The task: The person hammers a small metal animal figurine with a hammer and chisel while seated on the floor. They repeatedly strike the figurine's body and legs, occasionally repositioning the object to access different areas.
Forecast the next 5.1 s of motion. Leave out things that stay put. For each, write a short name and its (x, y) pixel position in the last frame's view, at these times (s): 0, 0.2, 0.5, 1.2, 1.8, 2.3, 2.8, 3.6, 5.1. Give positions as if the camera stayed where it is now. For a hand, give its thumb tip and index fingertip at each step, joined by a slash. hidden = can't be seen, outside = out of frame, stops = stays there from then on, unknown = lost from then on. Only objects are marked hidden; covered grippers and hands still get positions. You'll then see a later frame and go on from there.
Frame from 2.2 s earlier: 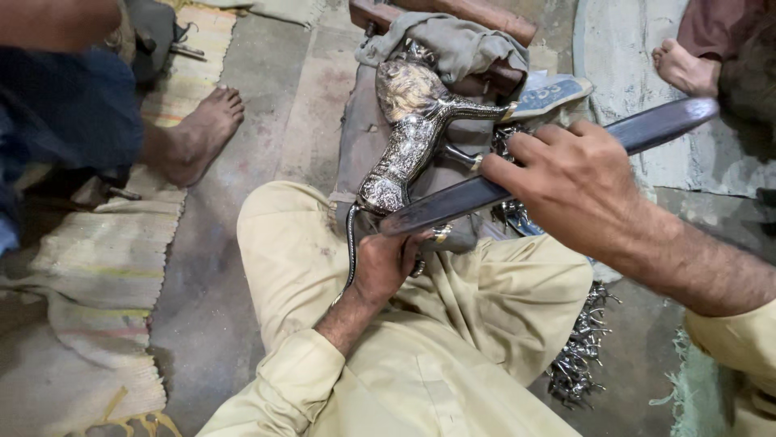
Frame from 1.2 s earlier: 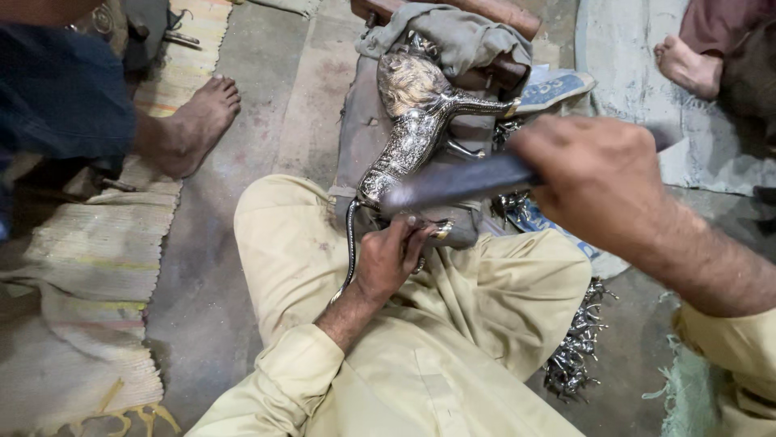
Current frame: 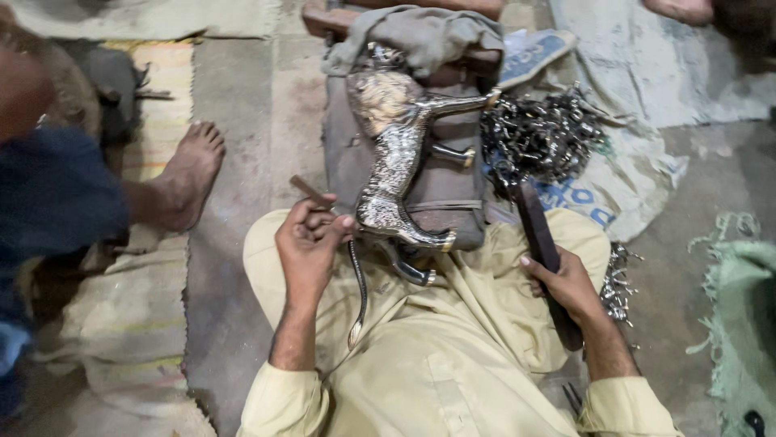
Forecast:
long dark wooden hammering stick: (547, 261) (549, 257) (545, 237) (398, 129) (396, 121) (420, 119) (439, 132) (469, 140) (475, 146)
small metal chisel: (320, 199) (326, 200) (306, 195) (329, 200) (327, 202) (334, 208) hidden hidden hidden
left hand: (345, 218)/(332, 196) (351, 214)/(336, 195) (337, 209)/(322, 189) (344, 207)/(335, 199) (346, 209)/(336, 202) (353, 212)/(339, 206) (353, 218)/(344, 211) (358, 222)/(347, 208) (371, 226)/(361, 217)
right hand: (522, 260)/(529, 261) (531, 256)/(525, 246) (530, 244)/(523, 229) (396, 135)/(363, 118) (390, 135)/(362, 114) (396, 127)/(377, 114) (413, 147)/(394, 129) (441, 151)/(424, 143) (432, 160)/(420, 153)

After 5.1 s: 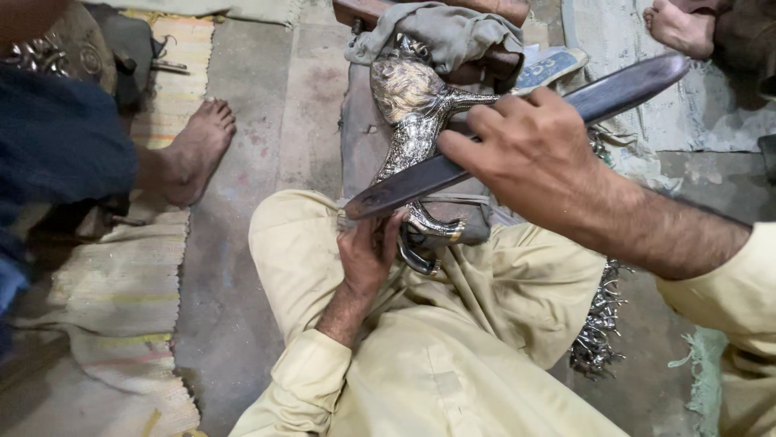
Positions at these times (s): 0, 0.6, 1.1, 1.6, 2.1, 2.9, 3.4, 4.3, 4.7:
long dark wooden hammering stick: (517, 136) (496, 144) (504, 169) (494, 141) (488, 128) (488, 122) (513, 121) (527, 140) (560, 144)
small metal chisel: hidden hidden (380, 210) (393, 210) (395, 208) (403, 205) (402, 208) (413, 218) (418, 219)
left hand: (394, 214)/(386, 204) (389, 216)/(374, 200) (406, 214)/(395, 190) (410, 215)/(398, 201) (413, 213)/(399, 207) (415, 216)/(406, 204) (420, 218)/(408, 204) (426, 223)/(414, 208) (432, 227)/(420, 216)
right hand: (472, 147)/(463, 138) (470, 152)/(464, 140) (507, 189)/(490, 153) (499, 152)/(482, 126) (492, 141)/(474, 115) (508, 146)/(484, 107) (509, 135)/(485, 110) (529, 145)/(510, 126) (536, 158)/(524, 138)

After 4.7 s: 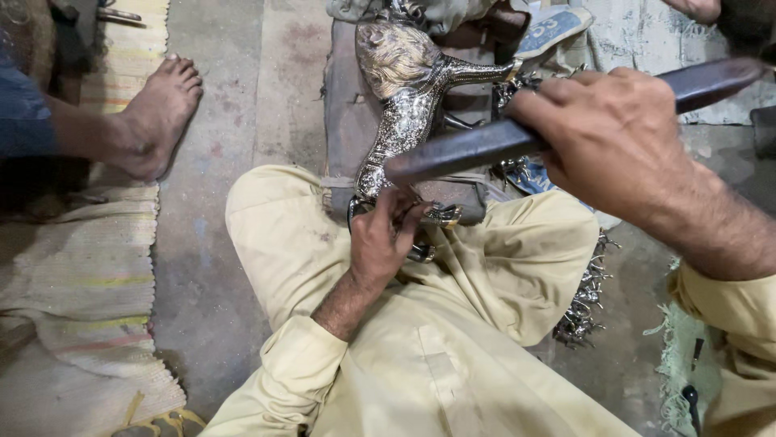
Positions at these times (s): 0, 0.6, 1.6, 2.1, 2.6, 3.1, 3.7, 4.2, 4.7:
engraved metal lion figurine: (407, 117) (407, 117) (407, 117) (407, 117) (427, 126) (423, 121) (428, 109) (469, 135) (469, 145)
long dark wooden hammering stick: (570, 120) (548, 130) (566, 114) (536, 277) stops
small metal chisel: (407, 197) (409, 204) (390, 205) (297, 215) (342, 216) (340, 215) (396, 240) (435, 248) hidden
left hand: (421, 205)/(409, 194) (422, 207)/(407, 198) (410, 203)/(396, 195) (316, 223)/(317, 220) (362, 225)/(355, 224) (366, 225)/(355, 226) (414, 249)/(401, 239) (445, 261)/(437, 240) (420, 256)/(411, 226)
right hand: (540, 134)/(529, 111) (531, 137)/(528, 113) (559, 156)/(576, 132) (525, 252)/(526, 238) (404, 220)/(429, 187) (404, 213)/(426, 191) (385, 216)/(382, 188) (430, 220)/(417, 208) (498, 198)/(469, 219)

